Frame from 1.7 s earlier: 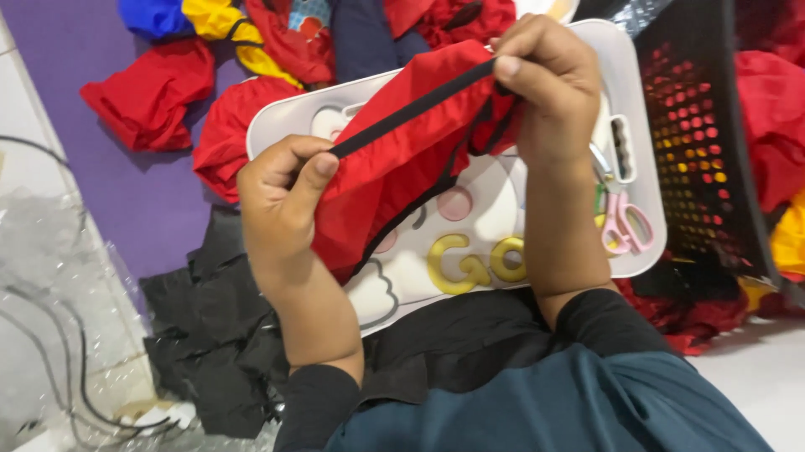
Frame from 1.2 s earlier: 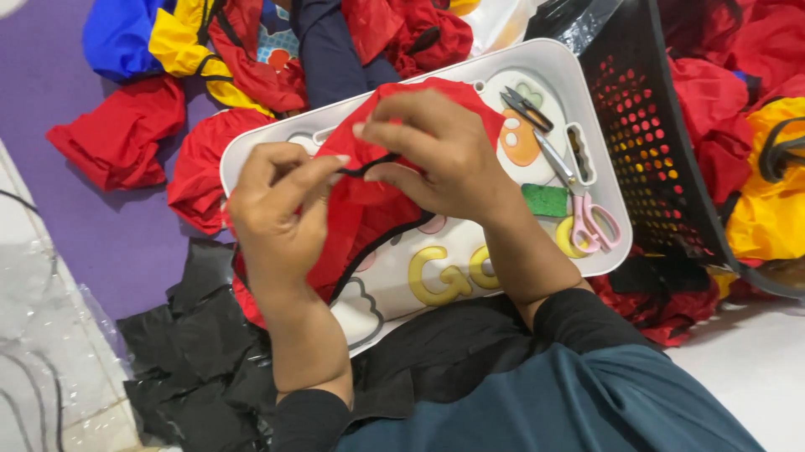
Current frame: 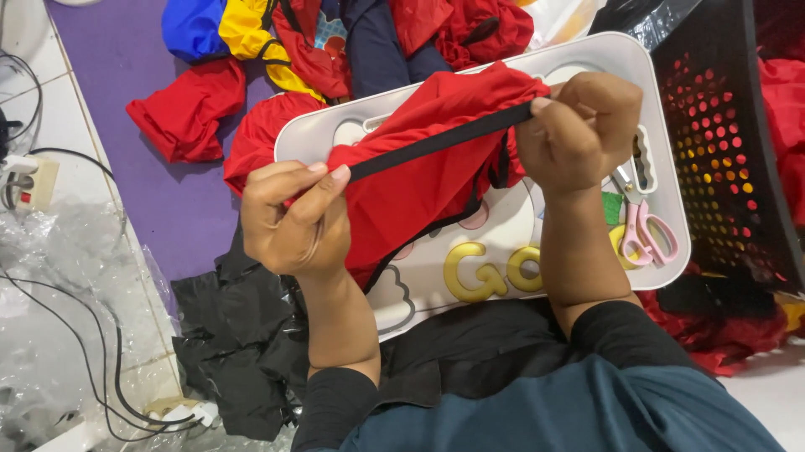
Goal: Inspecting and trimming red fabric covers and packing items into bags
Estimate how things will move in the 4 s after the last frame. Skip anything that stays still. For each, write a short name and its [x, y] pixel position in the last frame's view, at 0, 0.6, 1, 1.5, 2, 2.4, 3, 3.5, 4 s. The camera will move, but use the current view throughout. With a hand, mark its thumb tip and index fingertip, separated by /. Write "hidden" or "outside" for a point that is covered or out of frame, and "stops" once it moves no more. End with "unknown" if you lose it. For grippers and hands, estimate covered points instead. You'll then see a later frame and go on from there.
left hand: [341, 161]/[342, 176] [350, 152]/[347, 140] [291, 172]/[307, 183] [342, 161]/[340, 152] [352, 165]/[336, 157] [352, 155]/[347, 179] [335, 162]/[327, 194] [359, 157]/[355, 143] [332, 160]/[345, 165]
right hand: [534, 84]/[545, 105] [495, 86]/[508, 79] [541, 73]/[544, 71] [515, 60]/[521, 61] [445, 160]/[472, 105] [491, 92]/[504, 122] [539, 67]/[551, 103] [530, 71]/[536, 66] [499, 97]/[499, 92]

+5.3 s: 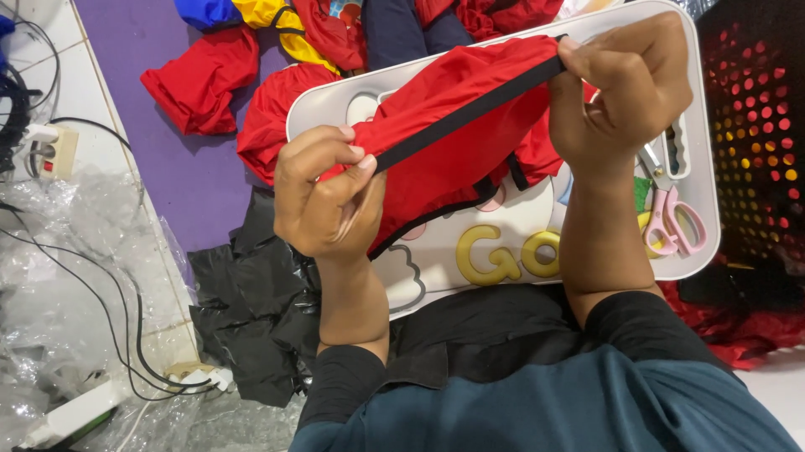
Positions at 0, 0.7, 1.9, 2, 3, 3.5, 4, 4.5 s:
left hand: [375, 145]/[364, 174] [361, 138]/[369, 135] [374, 126]/[377, 100] [373, 128]/[378, 102] [354, 143]/[352, 162] [347, 148]/[362, 163] [341, 150]/[354, 162] [378, 152]/[376, 130]
right hand: [543, 39]/[564, 64] [547, 67]/[543, 72] [516, 43]/[513, 21] [479, 63]/[498, 18] [531, 48]/[535, 73] [513, 69]/[513, 74] [551, 45]/[551, 40] [476, 78]/[482, 60]

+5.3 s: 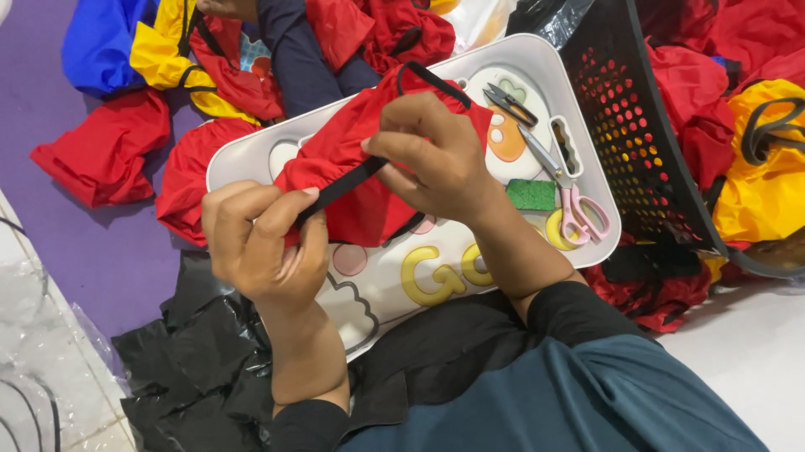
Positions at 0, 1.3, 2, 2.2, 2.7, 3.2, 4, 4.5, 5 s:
red fabric cover with black elastic trim: [358, 169] [337, 169] [361, 181] [356, 181] [368, 165] [365, 179] [372, 178] [367, 176] [365, 172]
left hand: [297, 180]/[318, 189] [238, 257]/[239, 279] [327, 216]/[285, 183] [377, 215]/[323, 162] [349, 204]/[343, 187] [330, 183]/[333, 191] [326, 192]/[328, 200] [339, 191]/[339, 197] [321, 194]/[330, 216]
right hand: [370, 146]/[366, 143] [429, 102]/[436, 122] [410, 114]/[410, 108] [393, 141]/[384, 128] [363, 188]/[368, 171] [371, 158]/[373, 163] [396, 146]/[397, 164] [381, 175]/[379, 177] [366, 171]/[364, 181]

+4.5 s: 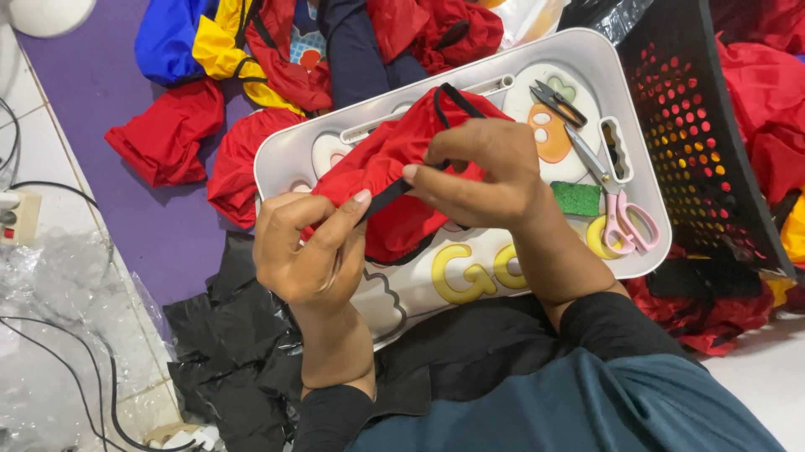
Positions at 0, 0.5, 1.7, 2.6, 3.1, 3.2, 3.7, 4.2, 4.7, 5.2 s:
red fabric cover with black elastic trim: [400, 173] [398, 169] [389, 177] [405, 177] [394, 168] [394, 171] [394, 168] [378, 175] [363, 175] [360, 179]
left hand: [372, 186]/[370, 192] [354, 188]/[360, 210] [315, 185]/[335, 191] [360, 207]/[345, 201] [357, 189]/[377, 190] [354, 184]/[370, 190] [298, 188]/[310, 203] [317, 207]/[309, 187] [320, 205]/[306, 215] [307, 204]/[296, 223]
right hand: [414, 173]/[412, 176] [400, 168]/[397, 179] [418, 153]/[414, 156] [462, 103]/[466, 99] [400, 163]/[400, 176] [415, 149]/[413, 161] [477, 98]/[471, 115] [442, 136]/[433, 120] [415, 145]/[435, 163] [454, 115]/[467, 138]

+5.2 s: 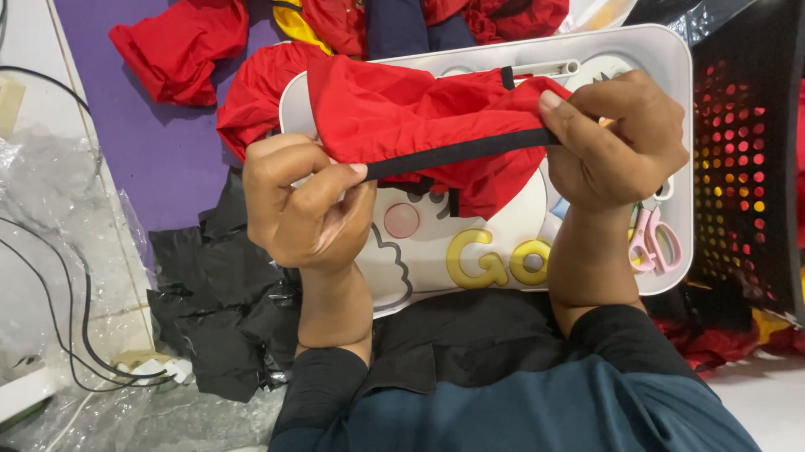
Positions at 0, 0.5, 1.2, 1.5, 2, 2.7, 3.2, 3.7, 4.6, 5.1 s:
red fabric cover with black elastic trim: [428, 136] [431, 143] [437, 156] [447, 165] [452, 155] [430, 140] [431, 142] [422, 134] [438, 133] [450, 123]
left hand: [362, 152]/[357, 171] [394, 156]/[385, 141] [398, 167]/[390, 161] [408, 141]/[406, 124] [416, 134]/[419, 144] [407, 170]/[407, 163] [407, 162]/[408, 162] [404, 165]/[408, 166] [393, 164]/[401, 158] [362, 158]/[369, 158]
right hand: [545, 84]/[552, 114] [511, 167]/[524, 140] [534, 104]/[536, 100] [488, 137]/[503, 88] [495, 109]/[495, 115] [534, 116]/[519, 141] [525, 114]/[519, 137] [454, 150]/[462, 156] [517, 98]/[523, 123] [585, 94]/[584, 114]

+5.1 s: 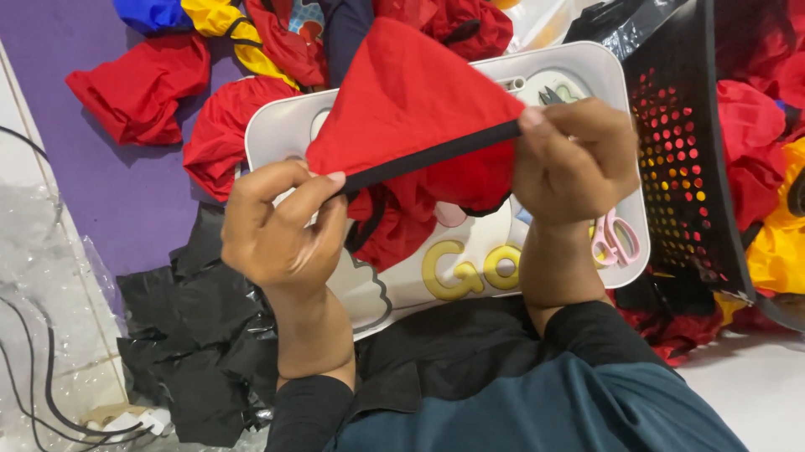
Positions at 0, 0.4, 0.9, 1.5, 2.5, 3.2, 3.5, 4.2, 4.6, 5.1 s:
red fabric cover with black elastic trim: [409, 141] [410, 145] [408, 167] [406, 152] [410, 147] [422, 155] [405, 166] [422, 162] [404, 174] [431, 164]
left hand: [329, 179]/[335, 178] [345, 169]/[353, 177] [331, 173]/[343, 184] [355, 176]/[350, 161] [311, 170]/[312, 178] [361, 167]/[368, 164] [374, 180]/[386, 170] [393, 180]/[400, 173] [377, 179]/[394, 172] [396, 189]/[390, 185]
right hand: [528, 106]/[528, 123] [510, 108]/[517, 109] [528, 86]/[528, 86] [483, 110]/[492, 101] [542, 87]/[554, 122] [484, 111]/[479, 102] [421, 184]/[410, 146] [427, 161]/[425, 165] [429, 156]/[418, 167] [413, 178]/[423, 169]

